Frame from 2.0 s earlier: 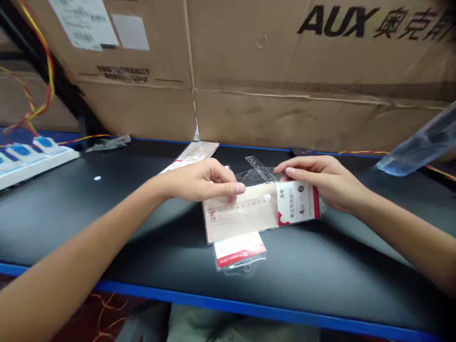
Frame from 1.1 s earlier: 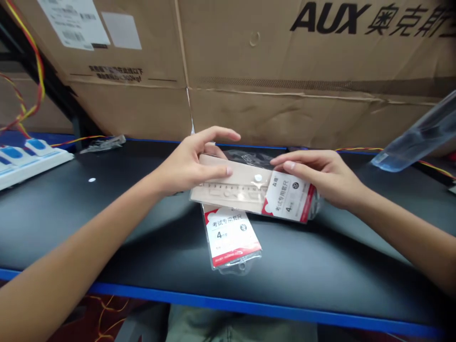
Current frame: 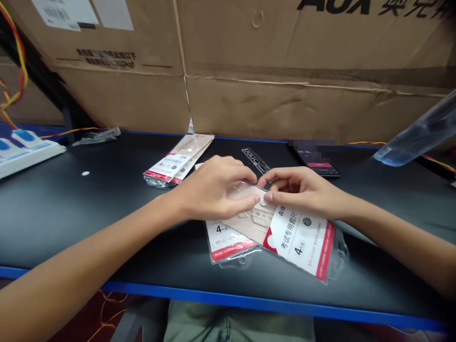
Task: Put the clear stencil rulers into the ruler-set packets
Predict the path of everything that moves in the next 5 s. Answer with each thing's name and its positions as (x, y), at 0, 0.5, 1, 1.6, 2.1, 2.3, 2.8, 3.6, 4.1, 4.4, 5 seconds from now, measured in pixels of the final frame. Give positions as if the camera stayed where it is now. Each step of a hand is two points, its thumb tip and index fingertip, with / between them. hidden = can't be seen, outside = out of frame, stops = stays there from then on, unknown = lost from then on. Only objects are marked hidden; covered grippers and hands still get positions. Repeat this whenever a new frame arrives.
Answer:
red and white ruler-set packet: (269, 224) (268, 227) (270, 230) (269, 230) (270, 234) (270, 214) (257, 169) (173, 161) (175, 157) stops
red and white ruler-set packet: (227, 235) (227, 235) (227, 235) (227, 235) (227, 235) (227, 235) (227, 235) (227, 235) (227, 208) (227, 211) (245, 223)
clear stencil ruler: (260, 164) (260, 164) (260, 164) (260, 164) (260, 164) (260, 164) (262, 166) (264, 168) (277, 169) (267, 173) (264, 176)
left hand: (255, 198)/(256, 190) (255, 195)/(256, 195) (259, 205)/(254, 198) (254, 202)/(254, 199) (252, 206)/(255, 201) (252, 191)/(253, 175) (253, 169)/(248, 165) (173, 149)/(173, 152) (221, 174)/(224, 176) (220, 193)/(240, 187) (245, 191)/(244, 189)
right hand: (264, 201)/(257, 193) (266, 208)/(255, 197) (265, 212)/(254, 200) (265, 214)/(255, 201) (266, 219)/(259, 204) (267, 202)/(261, 187) (270, 170)/(267, 156) (271, 182)/(265, 175) (282, 173)/(275, 166) (276, 175)/(275, 169) (269, 178)/(269, 174)

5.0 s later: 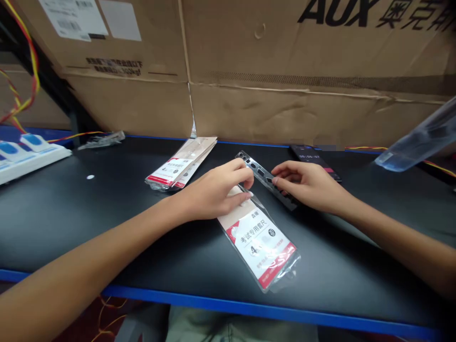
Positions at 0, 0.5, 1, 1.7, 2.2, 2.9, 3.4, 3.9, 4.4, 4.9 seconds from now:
red and white ruler-set packet: (249, 228) (250, 229) (249, 226) (254, 237) (256, 232) (254, 237) (255, 234) (254, 228) (256, 238) (256, 249)
clear stencil ruler: (267, 181) (281, 189) (278, 191) (262, 189) (278, 204) (270, 200) (268, 193) (267, 193) (262, 198) (259, 195)
left hand: (249, 196)/(248, 194) (254, 206)/(264, 203) (251, 206)/(255, 202) (272, 242)/(267, 221) (270, 240)/(270, 213) (271, 248)/(268, 218) (270, 245)/(268, 218) (270, 237)/(269, 213) (269, 250)/(277, 227) (268, 263)/(273, 237)
right hand: (273, 182)/(272, 178) (276, 199)/(289, 200) (271, 197)/(267, 207) (265, 199)/(269, 195) (270, 198)/(264, 191) (269, 206)/(273, 206) (272, 206)/(270, 205) (273, 214)/(276, 215) (280, 233)/(282, 238) (269, 198)/(263, 196)

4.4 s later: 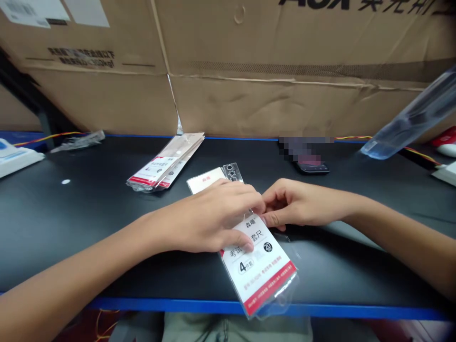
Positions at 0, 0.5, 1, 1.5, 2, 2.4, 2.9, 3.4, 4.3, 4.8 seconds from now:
red and white ruler-set packet: (242, 236) (243, 247) (250, 258) (254, 258) (246, 257) (247, 229) (233, 209) (232, 209) (230, 208) (233, 198)
clear stencil ruler: (246, 195) (244, 192) (248, 196) (250, 197) (247, 201) (263, 210) hidden hidden hidden hidden
left hand: (254, 248)/(262, 224) (253, 261)/(258, 234) (266, 288)/(266, 254) (265, 291)/(268, 256) (275, 304)/(266, 258) (260, 239)/(253, 229) (234, 204)/(241, 190) (234, 203)/(235, 201) (233, 203)/(229, 210) (242, 203)/(237, 189)
right hand: (264, 230)/(268, 234) (255, 194)/(249, 192) (259, 205)/(240, 185) (259, 203)/(240, 188) (254, 205)/(239, 192) (255, 182)/(250, 172) (252, 200)/(241, 187) (252, 201)/(236, 197) (252, 194)/(240, 192) (255, 189)/(245, 185)

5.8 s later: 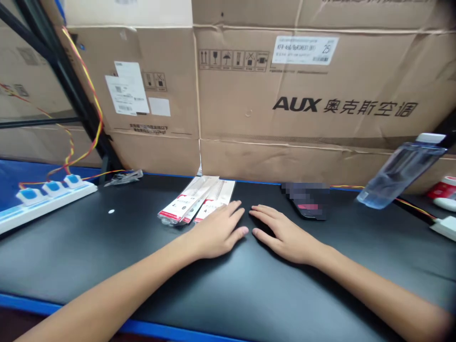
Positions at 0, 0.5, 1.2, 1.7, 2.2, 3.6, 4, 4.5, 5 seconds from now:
red and white ruler-set packet: (216, 199) (216, 199) (216, 199) (216, 199) (216, 199) (216, 199) (216, 199) (214, 202) (231, 218)
left hand: (247, 230)/(246, 213) (261, 244)/(252, 214) (249, 215)/(250, 214) (249, 201)/(246, 197) (251, 203)/(247, 200) (258, 209)/(256, 198) (253, 206)/(250, 202) (239, 200)/(234, 193) (241, 212)/(245, 209)
right hand: (256, 231)/(250, 214) (255, 225)/(253, 204) (258, 202)/(261, 197) (258, 199)/(262, 193) (260, 200)/(263, 198) (256, 203)/(261, 202) (259, 202)/(260, 205) (252, 205)/(253, 208) (246, 226)/(236, 212)

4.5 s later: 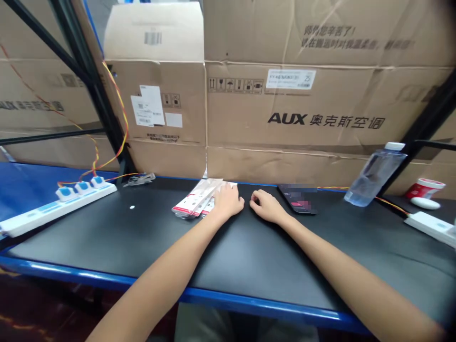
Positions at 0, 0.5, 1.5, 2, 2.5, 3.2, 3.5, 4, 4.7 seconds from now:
red and white ruler-set packet: (219, 199) (235, 212) (248, 223) (247, 228) (247, 225) (235, 214) stops
left hand: (241, 196)/(237, 191) (243, 205)/(246, 203) (242, 215)/(251, 208) (244, 219)/(251, 217) (243, 214)/(250, 206) (233, 203)/(239, 199) (240, 206)/(241, 201) (237, 203)/(239, 208) (234, 201)/(238, 194)
right hand: (252, 201)/(253, 203) (247, 216)/(239, 205) (249, 223)/(250, 215) (250, 222)/(256, 216) (248, 220)/(258, 221) (247, 213)/(241, 207) stops

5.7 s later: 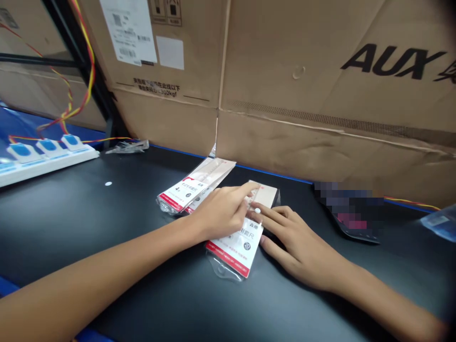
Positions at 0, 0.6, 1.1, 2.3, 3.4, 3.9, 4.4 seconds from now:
red and white ruler-set packet: (244, 227) (247, 220) (248, 219) (244, 216) stops
clear stencil ruler: hidden hidden hidden (265, 230) (290, 282) (299, 206) (299, 208)
left hand: (245, 203)/(261, 188) (256, 210)/(251, 206) (254, 214)/(250, 205) (251, 212)/(243, 206) (249, 210)/(241, 204) (250, 209)/(240, 205) (250, 210)/(241, 208)
right hand: (263, 240)/(246, 214) (268, 232)/(260, 219) (270, 227)/(261, 220) (261, 264)/(259, 215) (297, 318)/(313, 331) (304, 224)/(304, 232) (306, 220)/(311, 234)

